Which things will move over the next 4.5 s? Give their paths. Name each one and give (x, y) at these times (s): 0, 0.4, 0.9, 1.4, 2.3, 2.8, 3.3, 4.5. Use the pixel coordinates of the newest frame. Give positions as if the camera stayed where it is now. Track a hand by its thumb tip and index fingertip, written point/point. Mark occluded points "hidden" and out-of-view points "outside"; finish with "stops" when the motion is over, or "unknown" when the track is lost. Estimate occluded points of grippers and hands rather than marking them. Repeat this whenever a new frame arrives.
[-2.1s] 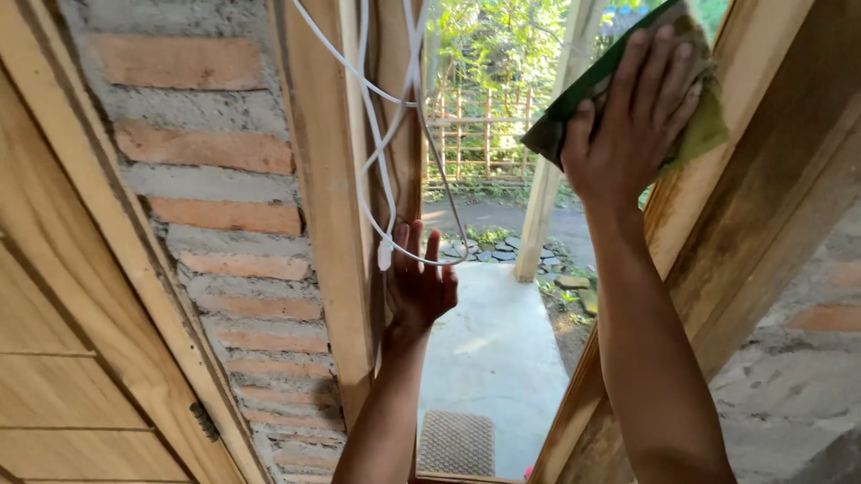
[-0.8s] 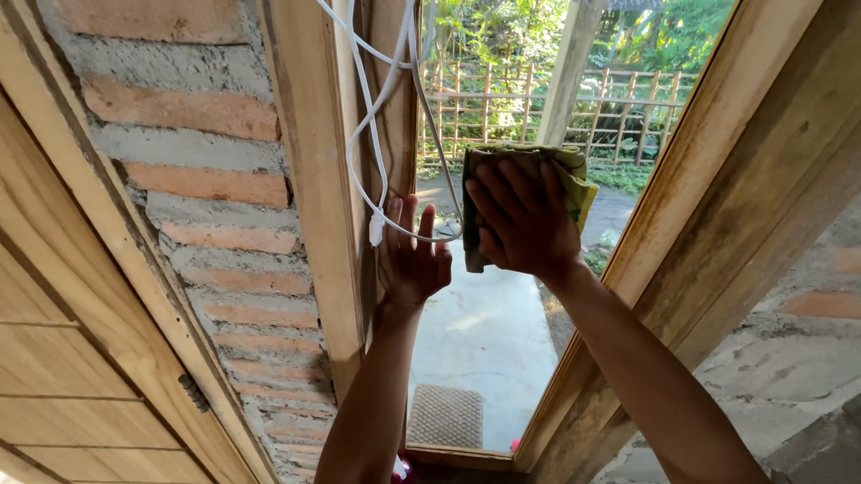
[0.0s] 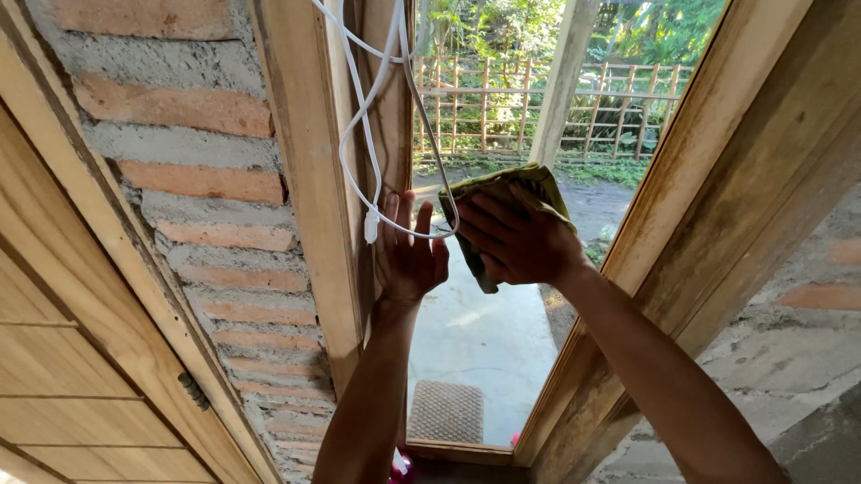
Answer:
green and yellow folded cloth: (506, 219) (616, 114) (602, 160) (595, 155) (486, 118) (483, 152) (480, 134) (629, 99)
right hand: (481, 253)/(462, 220) (552, 150)/(560, 95) (533, 179)/(561, 127) (531, 176)/(559, 123) (417, 138)/(426, 76) (420, 174)/(420, 123) (423, 153)/(427, 94) (558, 112)/(592, 48)

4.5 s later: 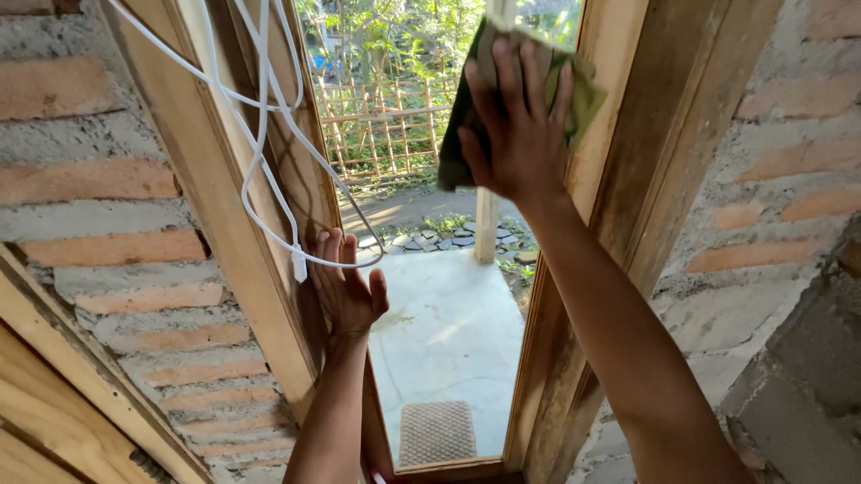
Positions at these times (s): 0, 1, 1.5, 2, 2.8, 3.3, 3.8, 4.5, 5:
green and yellow folded cloth: (518, 104) (424, 199) (392, 151) (473, 137) (395, 135) (474, 119) (521, 103) (479, 115) (400, 114)
left hand: (378, 268)/(348, 234) (378, 270)/(350, 239) (374, 269)/(351, 238) (373, 272)/(347, 243) (372, 228)/(346, 197) (365, 232)/(340, 202) stops
right hand: (462, 123)/(473, 64) (375, 212)/(372, 166) (340, 172)/(324, 122) (418, 162)/(422, 104) (355, 150)/(348, 101) (424, 133)/(433, 73) (478, 104)/(514, 39) (430, 120)/(458, 59) (347, 131)/(351, 72)

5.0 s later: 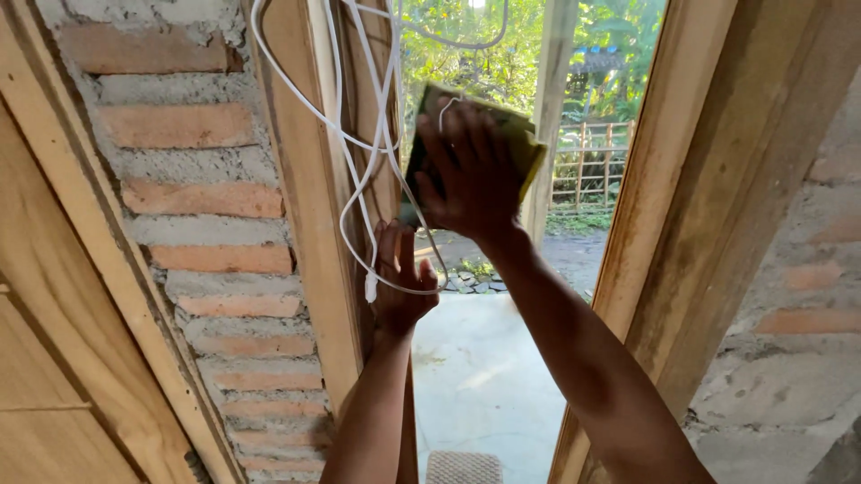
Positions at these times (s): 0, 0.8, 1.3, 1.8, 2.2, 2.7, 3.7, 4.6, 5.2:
green and yellow folded cloth: (472, 155) (570, 196) (492, 156) (457, 233) (529, 194) (560, 244) (550, 264) (453, 244) (428, 263)
left hand: (424, 258)/(409, 228) (419, 259)/(405, 228) (420, 263)/(406, 231) (425, 266)/(403, 234) (423, 268)/(404, 233) (422, 267)/(402, 233) (421, 280)/(403, 246) (423, 286)/(407, 253) (482, 267)/(443, 230)
right hand: (421, 167)/(433, 115) (526, 192)/(567, 146) (441, 165)/(461, 110) (413, 248)/(413, 202) (481, 220)/(481, 170) (513, 255)/(526, 212) (511, 263)/(537, 225) (405, 263)/(400, 226) (483, 276)/(472, 252)

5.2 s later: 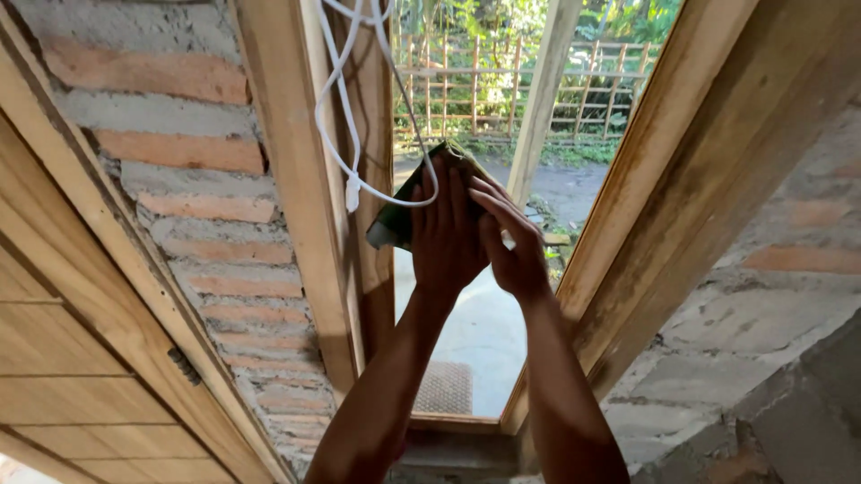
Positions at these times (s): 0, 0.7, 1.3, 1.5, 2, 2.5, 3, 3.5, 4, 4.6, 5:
green and yellow folded cloth: (433, 202) (544, 196) (547, 152) (556, 161) (524, 263) (430, 190) (535, 220) (436, 227) (452, 184) (450, 289) (530, 220)
left hand: (486, 210)/(451, 169) (583, 221)/(597, 176) (589, 185)/(600, 133) (593, 192)/(617, 138) (562, 286)/(568, 252) (470, 194)/(437, 151) (579, 233)/(577, 194) (486, 232)/(458, 196) (488, 174)/(425, 145) (477, 288)/(438, 263) (568, 240)/(562, 198)
right hand: (487, 219)/(478, 193) (596, 254)/(626, 210) (604, 255)/(628, 209) (607, 256)/(630, 208) (601, 254)/(629, 207) (587, 253)/(621, 212) (595, 257)/(626, 211) (590, 251)/(623, 209) (580, 250)/(618, 211) (586, 247)/(625, 210) (600, 257)/(627, 215)

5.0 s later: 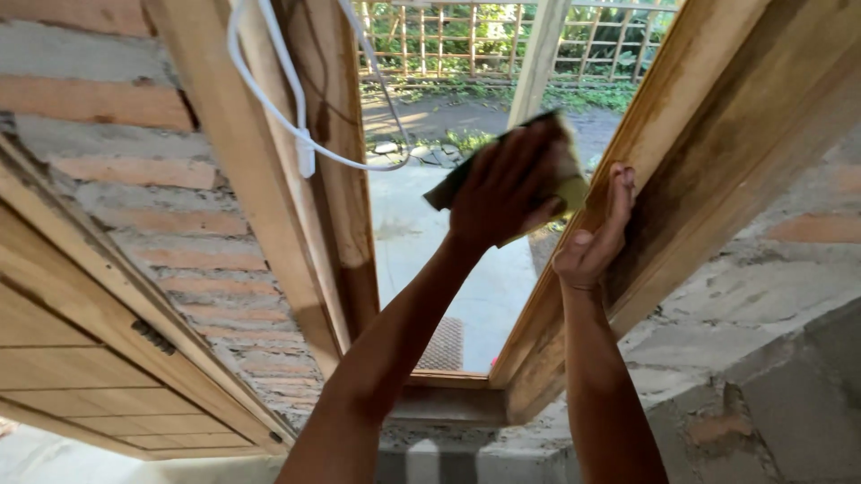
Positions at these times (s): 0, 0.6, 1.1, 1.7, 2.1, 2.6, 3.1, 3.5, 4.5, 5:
green and yellow folded cloth: (511, 179) (511, 226) (484, 267) (452, 287) (449, 218) (426, 216) (436, 245) (479, 250) (493, 265) (519, 196)
left hand: (555, 201)/(549, 153) (541, 262)/(554, 219) (504, 277)/(532, 264) (482, 287)/(481, 275) (482, 233)/(491, 192) (454, 209)/(406, 182) (470, 242)/(429, 214) (512, 262)/(511, 231) (521, 280)/(537, 258) (549, 221)/(572, 184)
right hand: (589, 225)/(624, 175) (594, 229)/(619, 173) (581, 224)/(613, 174) (581, 226)/(612, 177) (578, 224)/(612, 175) (576, 223)/(609, 177) (571, 219)/(610, 173) (579, 228)/(615, 178) (603, 235)/(622, 186) (599, 231)/(618, 187)

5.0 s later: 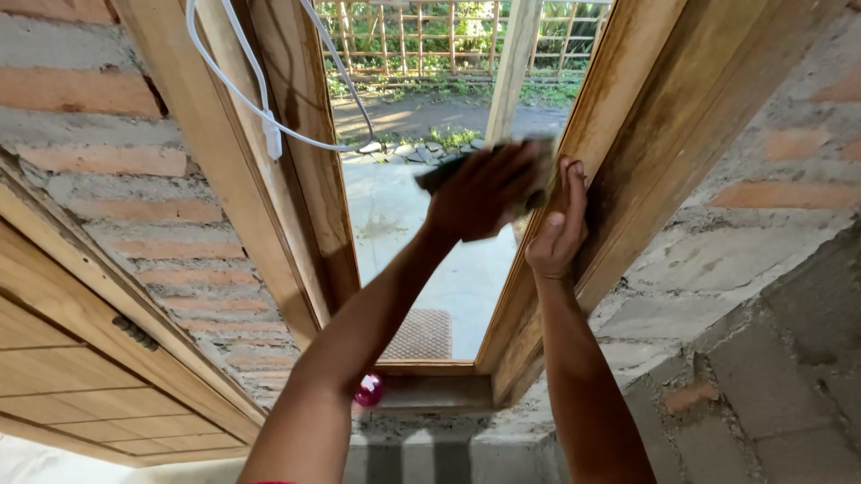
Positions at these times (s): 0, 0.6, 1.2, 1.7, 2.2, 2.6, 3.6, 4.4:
green and yellow folded cloth: (488, 181) (448, 270) (419, 247) (425, 328) (422, 330) (461, 322) (489, 250) (490, 257)
left hand: (518, 204)/(537, 167) (476, 280)/(491, 261) (437, 256)/(454, 233) (439, 343)/(452, 321) (402, 305)/(430, 306) (475, 319)/(485, 298) (416, 270)/(439, 261) (363, 277)/(349, 248)
right hand: (559, 209)/(576, 167) (551, 214)/(573, 171) (487, 262)/(502, 230) (474, 344)/(473, 325) (455, 333)/(451, 321) (485, 327)/(472, 309) (453, 257)/(480, 230) (457, 257)/(485, 234)

